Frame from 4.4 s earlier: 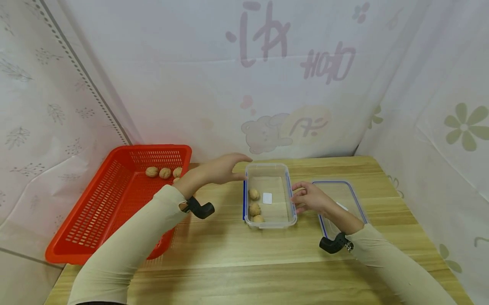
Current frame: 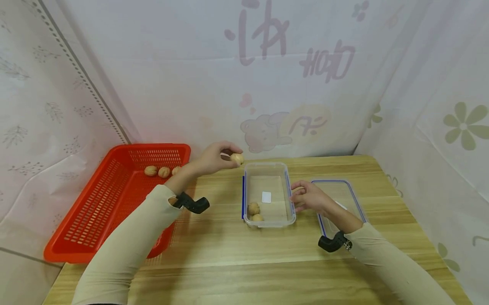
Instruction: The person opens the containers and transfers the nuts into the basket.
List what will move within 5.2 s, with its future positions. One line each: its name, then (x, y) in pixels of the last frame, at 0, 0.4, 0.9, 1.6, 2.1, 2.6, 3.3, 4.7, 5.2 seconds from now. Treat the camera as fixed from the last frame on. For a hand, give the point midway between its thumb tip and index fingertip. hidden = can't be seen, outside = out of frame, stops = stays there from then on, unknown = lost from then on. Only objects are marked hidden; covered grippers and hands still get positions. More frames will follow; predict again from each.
light brown walnut: (237, 158) (216, 154) (187, 152) (164, 160) (160, 169) (164, 178) stops
left hand: (234, 160) (212, 155) (183, 151) (160, 159) (155, 168) (159, 179) (161, 180) (159, 158) (180, 155)

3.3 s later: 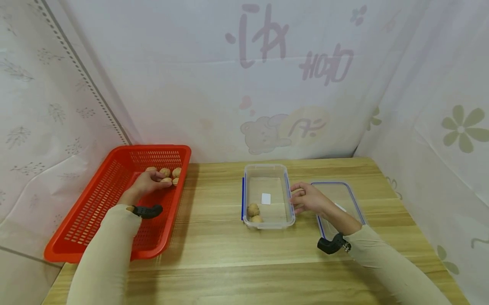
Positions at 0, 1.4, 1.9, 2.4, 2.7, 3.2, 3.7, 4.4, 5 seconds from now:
left hand: (161, 181) (159, 159) (181, 156) (209, 157) (223, 160) (244, 168) (257, 183) (255, 200) (253, 206)

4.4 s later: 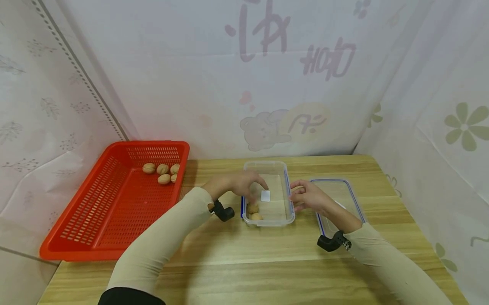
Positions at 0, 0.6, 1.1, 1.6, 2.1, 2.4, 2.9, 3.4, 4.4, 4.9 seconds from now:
light brown walnut: (253, 208) (256, 206) (259, 202) (263, 189) (266, 177) (265, 171) (257, 162) (233, 156) (176, 150) (154, 156)
left hand: (255, 198) (252, 204) (254, 204) (259, 190) (261, 177) (260, 172) (252, 164) (227, 156) (169, 149) (149, 155)

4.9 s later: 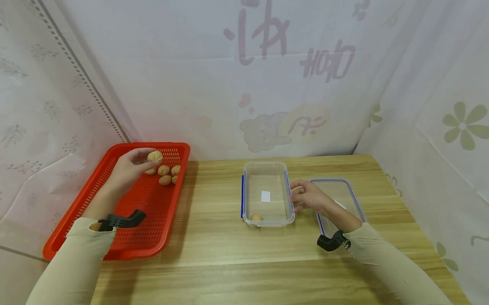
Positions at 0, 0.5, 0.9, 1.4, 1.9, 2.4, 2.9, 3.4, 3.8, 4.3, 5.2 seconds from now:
light brown walnut: (155, 158) (148, 167) (147, 173) (152, 179) stops
left hand: (150, 156) (143, 165) (141, 172) (145, 179) (147, 181) (146, 180) (146, 179) (147, 178) (142, 171) (138, 159) (168, 159)

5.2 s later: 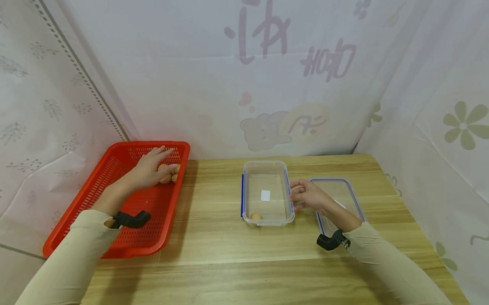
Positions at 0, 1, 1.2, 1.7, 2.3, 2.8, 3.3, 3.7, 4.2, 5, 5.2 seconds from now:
light brown walnut: (256, 217) (256, 217) (256, 217) (256, 217) (256, 217) (256, 217) (256, 217) (260, 216) (263, 215) (264, 201) (265, 197)
left hand: (168, 159) (214, 167) unknown

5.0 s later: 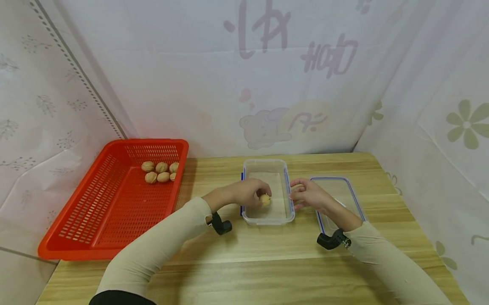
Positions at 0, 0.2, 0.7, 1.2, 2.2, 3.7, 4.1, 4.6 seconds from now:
light brown walnut: (264, 200) (265, 196) (262, 186) (253, 180) (215, 166) (145, 164) (137, 171) (135, 175)
left hand: (261, 202) (261, 199) (259, 190) (250, 183) (212, 168) (142, 164) (132, 170) (129, 175)

